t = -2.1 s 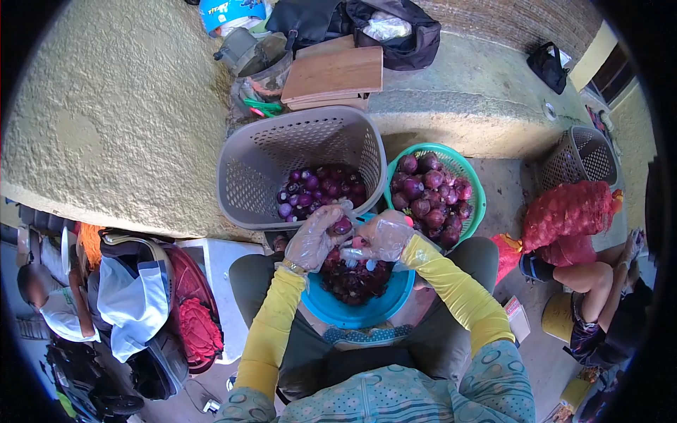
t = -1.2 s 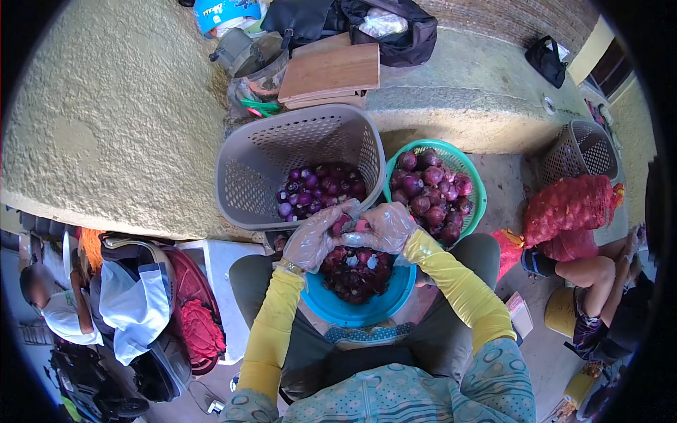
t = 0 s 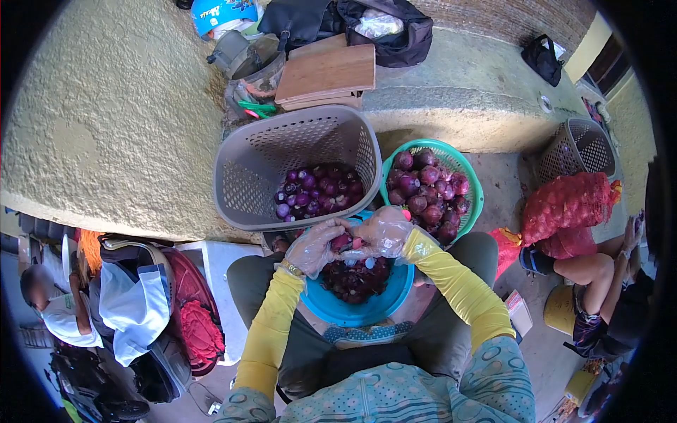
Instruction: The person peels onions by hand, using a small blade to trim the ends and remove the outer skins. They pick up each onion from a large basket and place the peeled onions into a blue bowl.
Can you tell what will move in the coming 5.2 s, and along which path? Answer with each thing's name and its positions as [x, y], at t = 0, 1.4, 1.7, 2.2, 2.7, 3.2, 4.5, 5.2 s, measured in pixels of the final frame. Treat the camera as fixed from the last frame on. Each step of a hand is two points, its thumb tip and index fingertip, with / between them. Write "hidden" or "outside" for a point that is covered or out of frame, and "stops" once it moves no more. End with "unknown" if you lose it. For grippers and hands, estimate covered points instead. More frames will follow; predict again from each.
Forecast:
red onion: [340, 240] [334, 227] [334, 225] [337, 226] [338, 225] [340, 224] [336, 223] [335, 222]
small pink-handled knife: [359, 242] [362, 225] [364, 220] [364, 224] [367, 224] [369, 220] [360, 231] [363, 215]
left hand: [340, 227]/[349, 225] [340, 236]/[342, 220] [341, 236]/[341, 218] [341, 241]/[345, 215] [339, 230]/[346, 215] [336, 220]/[342, 213] [336, 219]/[340, 214] [334, 215]/[338, 209]
right hand: [351, 256]/[361, 239] [348, 246]/[360, 236] [349, 240]/[373, 231] [350, 242]/[374, 235] [351, 242]/[374, 234] [354, 244]/[374, 226] [347, 247]/[370, 235] [348, 236]/[370, 219]

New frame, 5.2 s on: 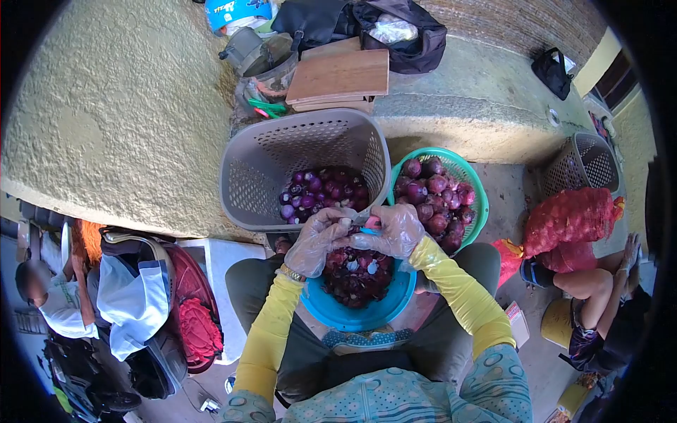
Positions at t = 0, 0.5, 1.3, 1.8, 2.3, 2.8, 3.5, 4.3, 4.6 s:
small pink-handled knife: [371, 222] [371, 225] [362, 244] [370, 223] [369, 225] [369, 229] [372, 224] [364, 242] [372, 222]
left hand: [342, 221]/[347, 214] [341, 222]/[346, 219] [323, 213]/[336, 208] [334, 219]/[345, 215] [336, 219]/[352, 218] [341, 224]/[352, 220] [339, 221]/[351, 219] stops
right hand: [355, 242]/[378, 226] [356, 240]/[378, 231] [349, 263]/[365, 244] [355, 243]/[375, 227] [355, 245]/[368, 228] [355, 243]/[377, 233] [356, 242]/[374, 230] [354, 257]/[371, 248] [355, 242]/[379, 229]

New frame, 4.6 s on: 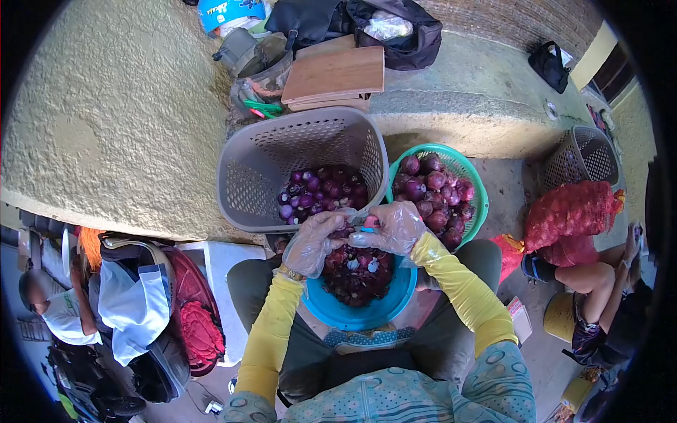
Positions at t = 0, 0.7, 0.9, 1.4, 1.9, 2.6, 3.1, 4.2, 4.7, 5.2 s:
small pink-handled knife: [370, 221] [367, 227] [365, 237] [367, 223] [368, 222] [365, 239] [361, 255] [364, 229] [371, 223] [360, 255]
left hand: [336, 217]/[348, 212] [337, 217]/[347, 213] [337, 216]/[348, 214] [334, 216]/[341, 214] [335, 217]/[341, 217] [335, 222]/[340, 224] [332, 215]/[340, 207] [336, 216]/[356, 214] [333, 218]/[350, 213] [326, 215]/[339, 209]
right hand: [353, 241]/[378, 228] [354, 242]/[373, 234] [352, 249]/[373, 244] [350, 244]/[375, 227] [351, 240]/[374, 229] [355, 255]/[370, 241] [353, 273]/[372, 256] [350, 252]/[366, 232] [354, 236]/[377, 231] [354, 274]/[371, 256]

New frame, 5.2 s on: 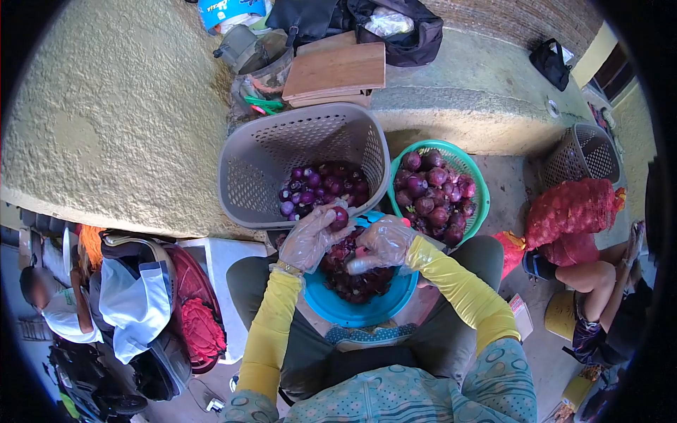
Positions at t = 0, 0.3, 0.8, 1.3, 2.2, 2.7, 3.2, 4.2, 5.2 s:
small pink-handled knife: [362, 251] [366, 229] [369, 215] [367, 218] [369, 221] [367, 234] [369, 239] [367, 216] [363, 212]
left hand: [328, 210]/[341, 204] [328, 208]/[344, 206] [334, 206]/[350, 205] [333, 208]/[350, 207] [336, 209]/[349, 206] [338, 212]/[348, 210] [342, 221]/[350, 209] [337, 214]/[349, 199] [335, 209]/[345, 197]
right hand: [355, 270]/[372, 251] [353, 254]/[369, 233] [355, 236]/[373, 220] [351, 235]/[371, 224] [355, 231]/[374, 228] [357, 249]/[364, 237] [357, 254]/[371, 241] [352, 235]/[358, 211] [351, 231]/[359, 216]

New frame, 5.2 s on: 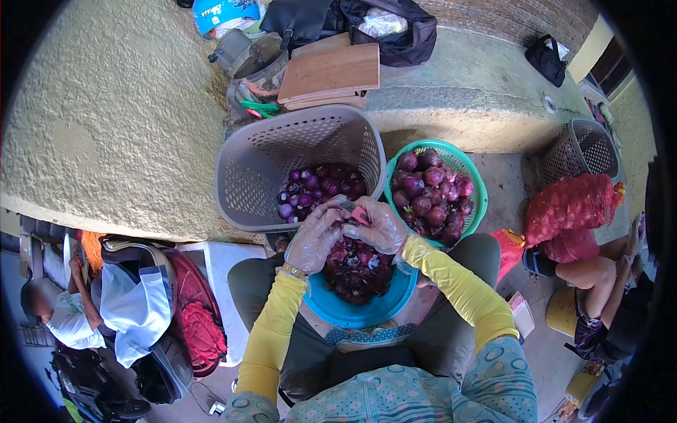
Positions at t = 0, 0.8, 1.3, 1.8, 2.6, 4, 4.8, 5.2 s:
red onion: [337, 220] [321, 211] [325, 215] [331, 216] [341, 220] stops
left hand: [331, 211]/[341, 199] [309, 202]/[322, 195] [314, 205]/[324, 202] [318, 205]/[330, 202] [330, 209]/[338, 206] [338, 211]/[347, 200] stops
right hand: [347, 232]/[355, 217] [346, 243]/[356, 233] [348, 242]/[363, 233] [356, 206]/[354, 214] [347, 232]/[363, 219] [352, 236]/[365, 209] [351, 232]/[372, 216] [351, 232]/[374, 216]

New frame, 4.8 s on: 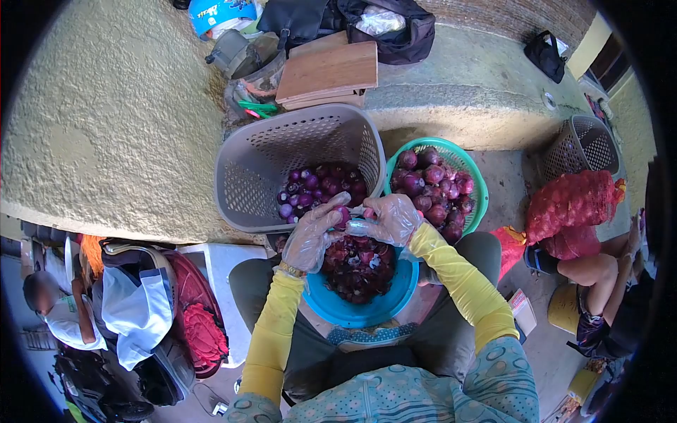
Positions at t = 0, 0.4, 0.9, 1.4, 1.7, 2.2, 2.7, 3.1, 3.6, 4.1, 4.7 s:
red onion: [341, 217] [340, 216] [340, 217] [336, 215] [340, 216] [339, 217] [336, 215] [340, 215] [337, 214] [340, 226] [343, 231]
small pink-handled knife: [369, 213] [369, 212] [369, 217] [368, 222] [368, 213] [369, 217] [368, 222] [368, 214] [369, 214] [365, 222] [362, 230]
left hand: [337, 213]/[344, 197] [336, 212]/[343, 198] [338, 215]/[345, 199] [332, 210]/[340, 198] [334, 212]/[344, 199] [337, 215]/[346, 199] [332, 209]/[341, 197] [335, 210]/[343, 198] [332, 208]/[343, 199] [333, 209]/[348, 218] [340, 208]/[356, 223]
right hand: [351, 233]/[371, 216] [351, 232]/[374, 216] [356, 228]/[371, 221] [351, 238]/[372, 229] [351, 233]/[375, 217] [359, 226]/[365, 216] [356, 236]/[372, 229] [353, 230]/[372, 214] [352, 234]/[367, 216] [353, 240]/[365, 219] [348, 248]/[358, 227]

